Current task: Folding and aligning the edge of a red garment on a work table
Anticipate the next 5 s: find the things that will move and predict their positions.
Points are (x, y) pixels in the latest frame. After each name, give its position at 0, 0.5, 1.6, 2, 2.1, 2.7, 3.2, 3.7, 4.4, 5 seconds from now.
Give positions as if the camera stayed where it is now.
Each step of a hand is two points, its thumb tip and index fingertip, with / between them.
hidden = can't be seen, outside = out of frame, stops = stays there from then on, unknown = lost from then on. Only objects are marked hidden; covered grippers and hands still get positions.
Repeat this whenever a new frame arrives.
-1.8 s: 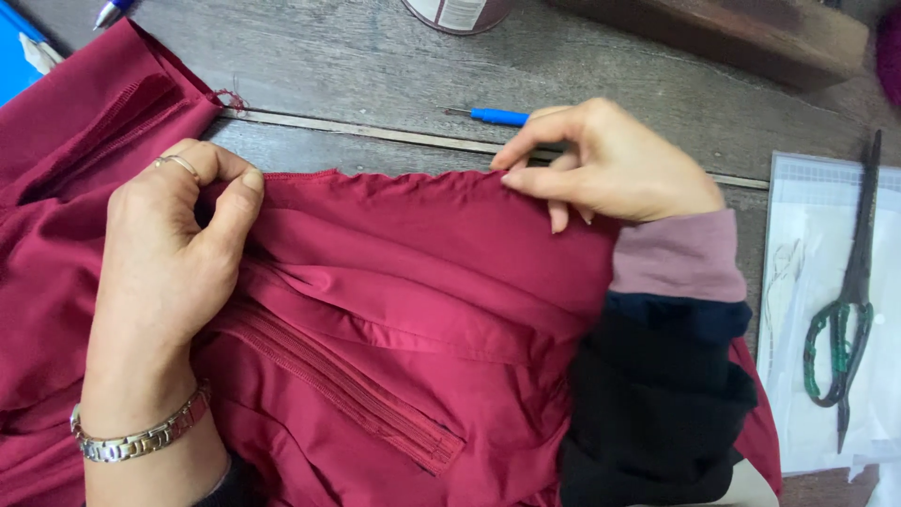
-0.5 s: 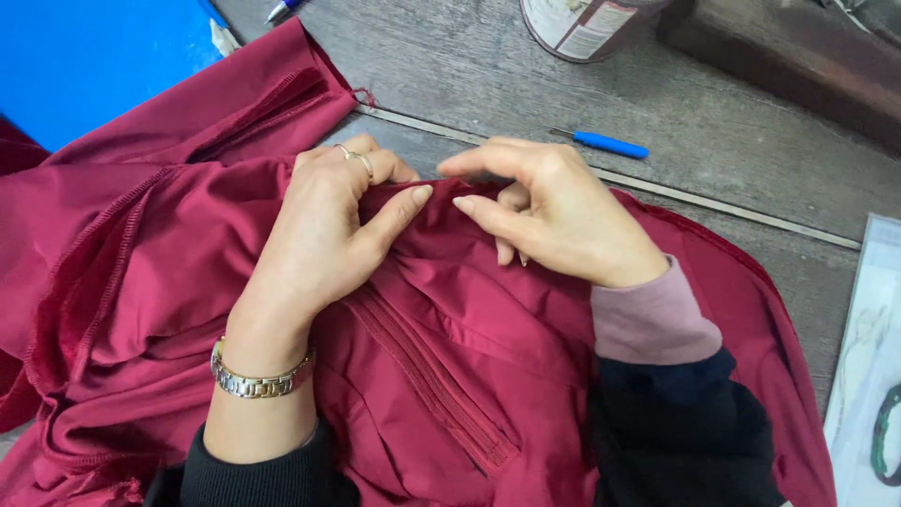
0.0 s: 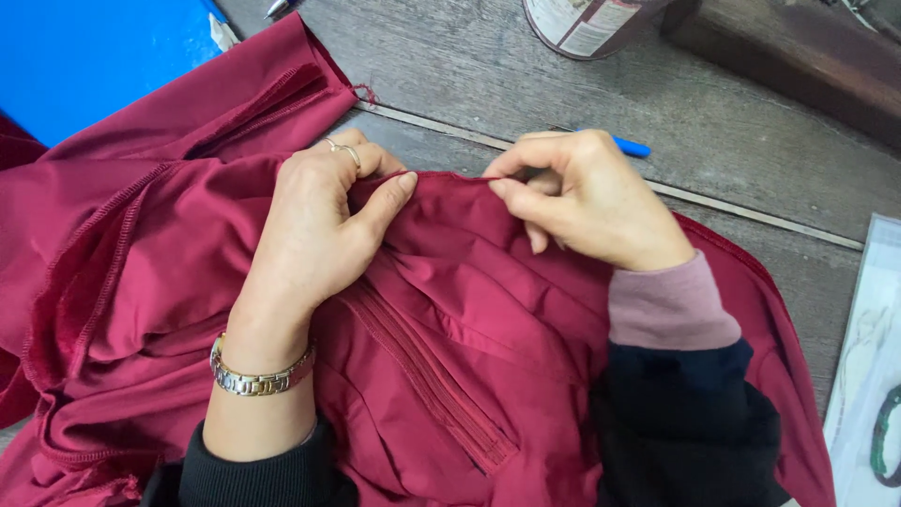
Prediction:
left hand: (409, 180)/(404, 199) (414, 182)/(409, 202) (423, 195)/(402, 213) (419, 193)/(394, 212) (417, 192)/(392, 212) (416, 194)/(393, 214) (412, 198)/(384, 216) (404, 196)/(385, 212) (437, 198)/(429, 199) (430, 190)/(423, 204)
right hand: (497, 192)/(488, 200) (495, 201)/(469, 159) (493, 208)/(497, 219) (534, 205)/(540, 212) (552, 204)/(551, 209) (511, 211)/(511, 218) (593, 206)/(585, 213) (663, 209)/(649, 214) (459, 199)/(450, 206) (486, 195)/(487, 206)

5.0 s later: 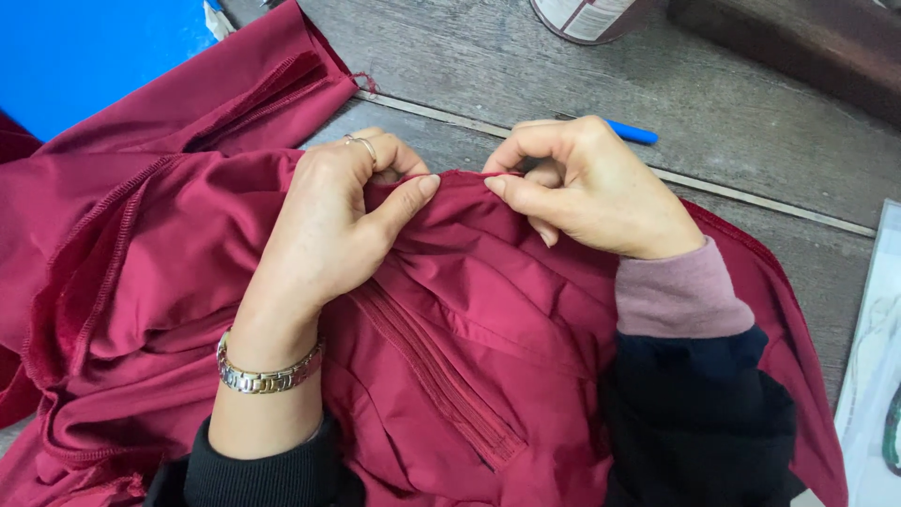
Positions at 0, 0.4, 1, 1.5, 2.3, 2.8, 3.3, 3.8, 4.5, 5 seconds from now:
left hand: (433, 180)/(426, 195) (429, 177)/(420, 193) (423, 175)/(412, 187) (413, 171)/(404, 185) (403, 170)/(396, 189) (405, 168)/(397, 187) (399, 167)/(391, 186) stops
right hand: (490, 184)/(491, 196) (528, 186)/(524, 193) (598, 187)/(585, 188) (592, 188)/(567, 183) (614, 186)/(587, 189) (579, 196)/(570, 204) (579, 200)/(561, 192) (604, 203)/(596, 209) (639, 193)/(607, 191) (600, 204)/(596, 206)

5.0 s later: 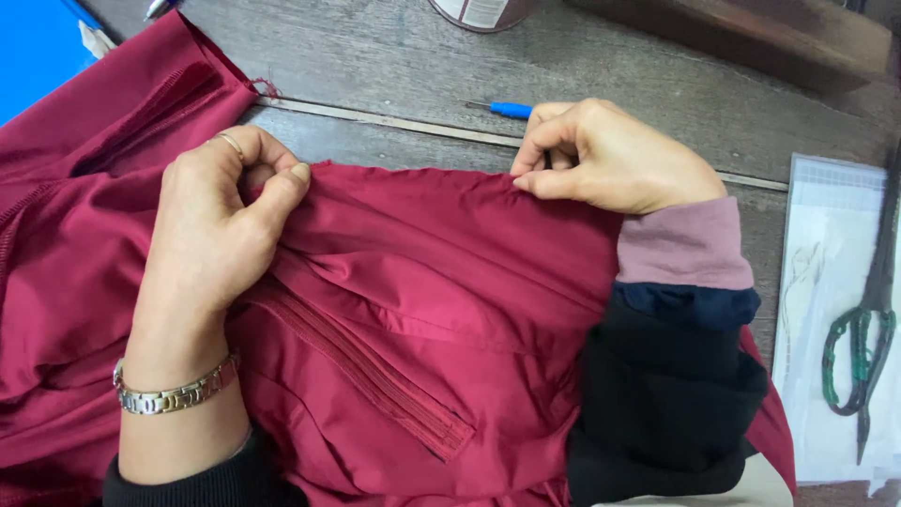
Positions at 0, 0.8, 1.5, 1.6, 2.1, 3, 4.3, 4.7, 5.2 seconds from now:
red garment with zipper: (359, 315) (363, 320) (372, 326) (370, 327) (380, 335) (427, 334) (418, 335) (406, 334) (394, 335)
left hand: (300, 172)/(294, 192) (322, 177)/(311, 192) (320, 173)/(317, 186) (322, 176)/(321, 187) (492, 183)/(488, 169) (552, 202)/(525, 200) (521, 195)/(521, 196) (494, 195)/(498, 196) (474, 197)/(469, 195)
right hand: (519, 188)/(516, 191) (556, 190)/(561, 182) (569, 194)/(561, 185) (575, 195)/(564, 185) (585, 173)/(574, 192) (571, 195)/(564, 194) (578, 198)/(578, 201) (580, 197)/(578, 203) (586, 196)/(583, 202)

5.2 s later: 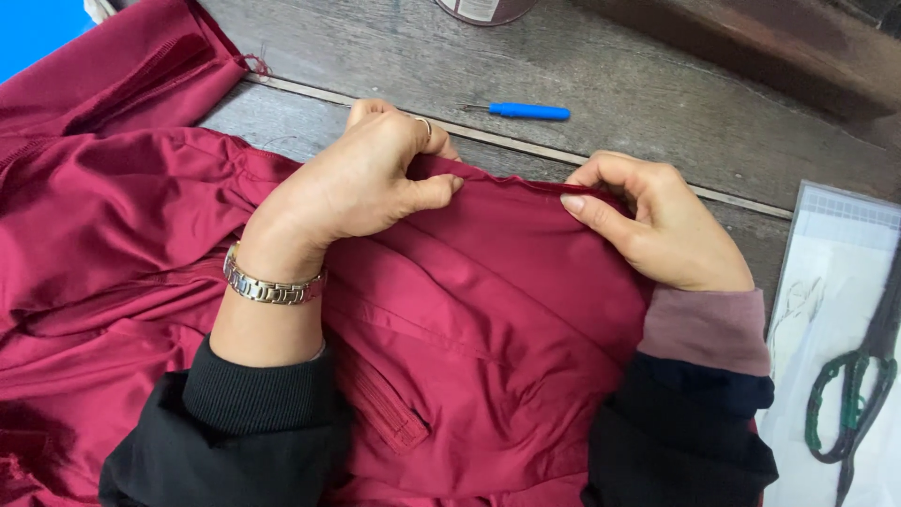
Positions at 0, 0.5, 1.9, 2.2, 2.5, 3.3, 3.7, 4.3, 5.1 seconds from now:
red garment with zipper: (359, 318) (346, 319) (333, 314) (345, 310) (381, 325) (399, 323) (398, 322) (391, 329) (372, 320)
left hand: (454, 190)/(450, 188) (410, 180)/(417, 186) (301, 170)/(302, 164) (389, 160)/(384, 137) (518, 180)/(518, 169) (535, 174)/(529, 177) (536, 170)/(530, 177) (532, 177)/(527, 180) (492, 171)/(485, 176)
right hand: (568, 201)/(566, 207) (571, 200)/(572, 210) (571, 197)/(566, 200) (560, 185)/(556, 180) (569, 176)/(556, 181) (567, 178)/(552, 171) (561, 177)/(547, 168) (556, 183)/(547, 179) (559, 177)/(552, 176)

